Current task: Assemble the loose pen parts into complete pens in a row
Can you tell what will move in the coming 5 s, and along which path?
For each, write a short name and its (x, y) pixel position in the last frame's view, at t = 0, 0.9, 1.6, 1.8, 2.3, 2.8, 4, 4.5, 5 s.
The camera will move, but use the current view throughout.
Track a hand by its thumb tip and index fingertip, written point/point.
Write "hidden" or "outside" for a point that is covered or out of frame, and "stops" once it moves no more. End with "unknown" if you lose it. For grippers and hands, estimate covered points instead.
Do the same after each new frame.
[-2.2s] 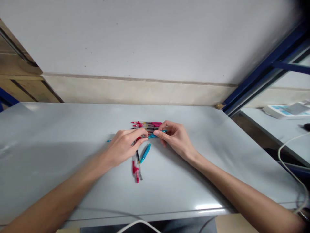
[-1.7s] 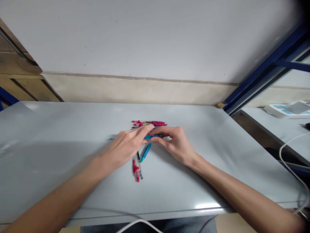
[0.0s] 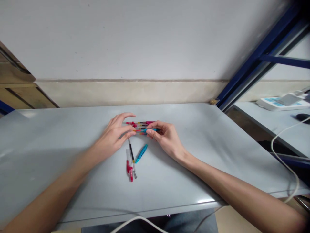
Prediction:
blue pen with red refill: (139, 131) (140, 128) (137, 129) (136, 131) (135, 131) (135, 133) (134, 135) (127, 129) (127, 130)
left hand: (133, 131)/(137, 133) (122, 129)/(121, 130) (128, 131)/(125, 130) (133, 135)/(131, 134) (134, 135)/(132, 136) (138, 138)/(141, 137) (138, 137)/(139, 141) (136, 130)/(137, 133) (134, 123)/(133, 127)
right hand: (145, 129)/(147, 131) (150, 125)/(151, 126) (150, 128)/(150, 128) (149, 129)/(149, 128) (146, 130)/(148, 134) (144, 131)/(150, 145) (143, 132)/(153, 148) (143, 130)/(149, 142) (137, 146)/(135, 148)

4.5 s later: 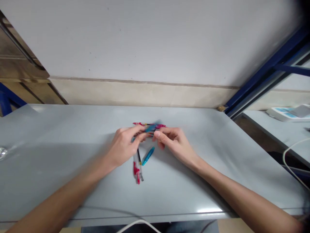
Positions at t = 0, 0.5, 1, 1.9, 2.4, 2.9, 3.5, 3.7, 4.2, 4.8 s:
blue pen with red refill: (144, 131) (143, 133) (145, 128) (150, 128) (140, 135) (152, 134) stops
clear pen barrel with red grip: (136, 170) (136, 170) (136, 170) (136, 170) (136, 170) (137, 171) (126, 151) (128, 138) (144, 130) (140, 130)
black ink refill: (139, 157) (139, 157) (139, 157) (139, 157) (139, 157) (143, 157) (148, 158) (151, 145) (160, 119) (146, 126)
left hand: (145, 132)/(146, 135) (144, 125)/(143, 129) (143, 127)/(143, 128) (130, 122)/(130, 126) (128, 141)/(121, 149) (132, 155)/(128, 164) (125, 150)/(123, 154) (133, 136)/(133, 138) (146, 129)/(149, 131) (144, 129)/(149, 128)
right hand: (154, 132)/(158, 145) (147, 148)/(144, 150) (153, 137)/(151, 129) (154, 134)/(153, 135) (142, 138)/(145, 139) (137, 147)/(140, 148) (142, 146)/(143, 150) (146, 129)/(149, 138) (169, 108)/(169, 116) (150, 123)/(150, 130)

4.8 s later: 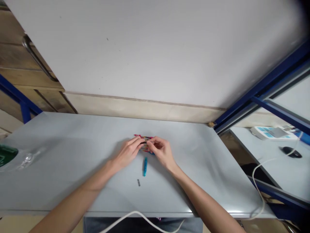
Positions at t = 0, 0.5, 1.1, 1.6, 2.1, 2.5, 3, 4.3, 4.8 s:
clear pen barrel with red grip: (139, 145) (137, 139) (139, 144) (139, 145) (133, 144) (132, 146) (134, 147) (131, 151) (134, 153)
blue pen top section: (145, 166) (145, 166) (145, 166) (145, 166) (145, 166) (145, 172) (156, 146) (151, 151) hidden
black ink refill: (144, 143) (142, 136) (147, 138) hidden hidden hidden hidden hidden hidden
small metal spring: (139, 183) (139, 181) (151, 139) hidden hidden hidden hidden hidden hidden
left hand: (142, 144)/(147, 143) (137, 138)/(141, 136) (142, 143)/(143, 146) (143, 145)/(144, 147) (143, 144)/(144, 145) (142, 144)/(143, 147) (145, 149)/(146, 150) (145, 152)/(152, 137) (149, 160)/(161, 144)
right hand: (147, 142)/(147, 147) (138, 183)/(136, 182) (153, 138)/(151, 139) (148, 143)/(146, 143) (144, 155)/(143, 152) (145, 171)/(144, 174) (160, 141)/(158, 142) (156, 151)/(152, 149) (154, 152)/(152, 155)

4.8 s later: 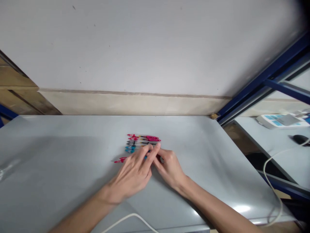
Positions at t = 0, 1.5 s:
clear pen barrel with red grip: (126, 159) (135, 148)
left hand: (146, 164)/(158, 146) (139, 148)/(139, 149)
right hand: (150, 155)/(148, 159) (156, 142)/(159, 152)

